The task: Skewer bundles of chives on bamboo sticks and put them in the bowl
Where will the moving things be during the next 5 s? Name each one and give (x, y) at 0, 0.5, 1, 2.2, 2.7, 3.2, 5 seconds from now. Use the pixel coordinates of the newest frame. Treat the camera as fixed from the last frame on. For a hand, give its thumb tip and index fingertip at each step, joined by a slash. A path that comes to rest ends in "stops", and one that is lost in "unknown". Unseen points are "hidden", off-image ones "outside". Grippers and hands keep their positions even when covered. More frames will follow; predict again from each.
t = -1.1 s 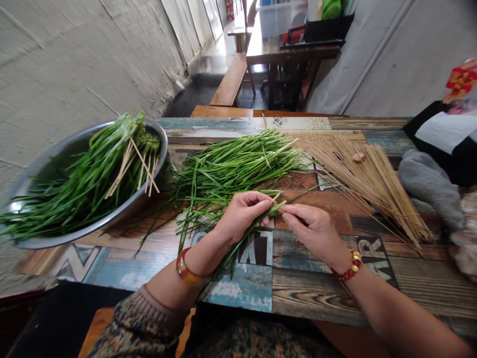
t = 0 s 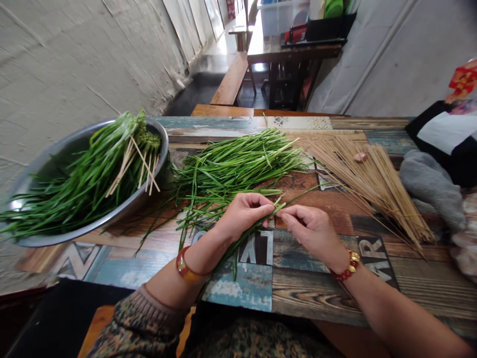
thin bamboo skewer: (304, 237) (305, 237) (309, 239) (312, 248) (313, 249) (310, 248) (311, 255)
left hand: (279, 208)/(274, 215) (279, 209)/(275, 221) (280, 209)/(280, 218) (260, 188)/(263, 185) (265, 204)/(265, 205) (270, 201)/(271, 203) (277, 206)/(276, 210)
right hand: (282, 215)/(277, 222) (282, 215)/(280, 223) (284, 213)/(284, 199) (282, 217)/(280, 215) (283, 219)/(282, 217) (281, 215)/(279, 214) (284, 215)/(283, 192)

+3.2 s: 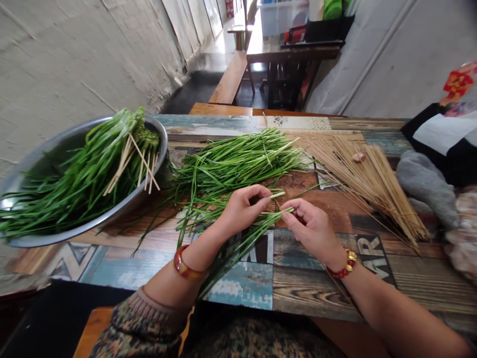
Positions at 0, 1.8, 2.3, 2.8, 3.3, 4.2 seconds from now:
small bunch of green chives: (255, 233) (255, 235) (255, 236) (254, 236) (249, 237) (252, 249)
thin bamboo skewer: (311, 247) (312, 254) (312, 254) (312, 253) (308, 259) (311, 277)
left hand: (271, 200)/(272, 202) (278, 205)/(277, 209) (277, 206)/(278, 211) (278, 212)/(279, 216) (259, 211)/(260, 213) (260, 210)/(260, 215)
right hand: (282, 214)/(280, 213) (285, 214)/(283, 191) (282, 213)/(281, 202) (280, 211)/(282, 205) (278, 234)/(277, 232) (281, 252)/(278, 249)

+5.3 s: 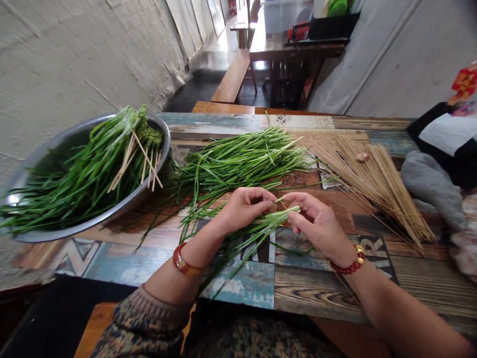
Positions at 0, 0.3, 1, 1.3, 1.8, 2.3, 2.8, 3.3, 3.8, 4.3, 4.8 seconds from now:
small bunch of green chives: (259, 230) (259, 228) (257, 231) (258, 230) (257, 230) (258, 230) (257, 231) (257, 232) (255, 233) (248, 228) (250, 232)
left hand: (277, 204)/(278, 204) (280, 208)/(278, 210) (281, 204)/(278, 211) (280, 204)/(276, 208) (280, 206)/(276, 208) (282, 207)/(277, 209) (282, 206)/(278, 210) (284, 209)/(277, 212) (284, 210)/(280, 213) (276, 200)/(274, 211) (282, 207)/(276, 220)
right hand: (287, 214)/(282, 201) (287, 211)/(281, 203) (285, 213)/(279, 207) (285, 212)/(279, 208) (285, 213)/(278, 208) (285, 213)/(278, 209) (285, 213)/(280, 209) (284, 213)/(282, 200) (282, 212)/(285, 202) (285, 212)/(284, 217) (284, 211)/(283, 222)

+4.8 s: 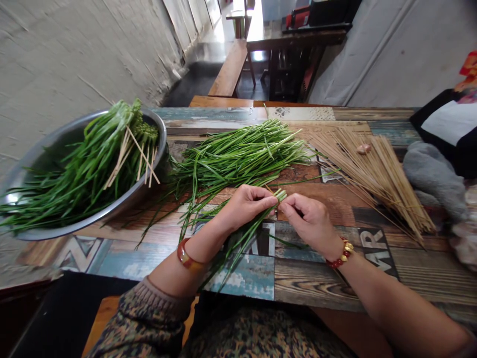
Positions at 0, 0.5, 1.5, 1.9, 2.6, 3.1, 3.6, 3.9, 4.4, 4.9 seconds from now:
small bunch of green chives: (250, 227) (255, 228) (253, 220) (254, 224) (256, 233) (257, 231) (264, 216) (273, 218) (273, 233) (272, 234)
thin bamboo skewer: (310, 240) (310, 240) (320, 236) (318, 234) (322, 235) (317, 245) (326, 239) (338, 243) (342, 245) (336, 244)
left hand: (281, 201)/(275, 214) (270, 208)/(273, 210) (255, 184)/(255, 181) (279, 199)/(270, 199) (282, 212)/(271, 216) (279, 170)/(270, 174) (288, 192)/(285, 194) (287, 197)/(282, 198) outside/(138, 9) (312, 197)/(302, 195)
right hand: (284, 205)/(283, 216) (284, 213)/(284, 223) (292, 203)/(296, 211) (294, 209)/(296, 216) (295, 210)/(298, 217) (296, 212)/(289, 204) (302, 198)/(295, 192) (322, 189)/(312, 188) (317, 197)/(308, 196) (307, 204)/(301, 204)

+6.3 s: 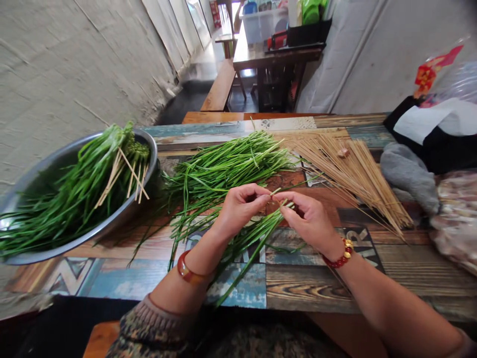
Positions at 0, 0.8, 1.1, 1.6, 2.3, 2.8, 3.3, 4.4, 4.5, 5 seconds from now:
small bunch of green chives: (256, 233) (256, 232) (256, 232) (254, 233) (253, 232) (252, 232) (245, 241) (248, 233) stops
left hand: (272, 198)/(273, 200) (271, 197)/(276, 199) (271, 197)/(275, 198) (273, 198)/(271, 202) (277, 203)/(274, 209) (279, 208)/(277, 215) (272, 206)/(268, 216) (263, 195)/(264, 196) (267, 197)/(269, 198) (269, 197)/(269, 201)
right hand: (281, 208)/(272, 201) (282, 207)/(272, 199) (282, 207)/(276, 188) (281, 209)/(275, 191) (280, 209)/(276, 197) (277, 208)/(278, 193) (275, 206)/(276, 209) (275, 207)/(275, 207) (276, 207)/(272, 204) (279, 205)/(271, 202)

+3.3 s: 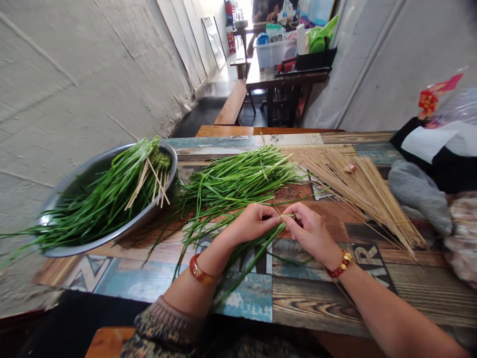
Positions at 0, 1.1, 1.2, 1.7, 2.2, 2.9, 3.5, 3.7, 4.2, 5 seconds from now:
left hand: (281, 216)/(276, 225) (272, 205)/(273, 207) (276, 207)/(278, 209) (278, 208)/(278, 212) (280, 210)/(279, 214) (281, 212)/(279, 217) (281, 213)/(278, 218) (283, 215)/(279, 221) (259, 195)/(262, 196) (270, 207)/(272, 208)
right hand: (284, 217)/(285, 219) (284, 217)/(283, 218) (284, 218)/(281, 215) (287, 216)/(280, 212) (287, 216)/(280, 213) (287, 217)/(283, 203) (285, 215)/(284, 207) (284, 215)/(284, 209) (283, 216)/(282, 215) (285, 216)/(282, 212)

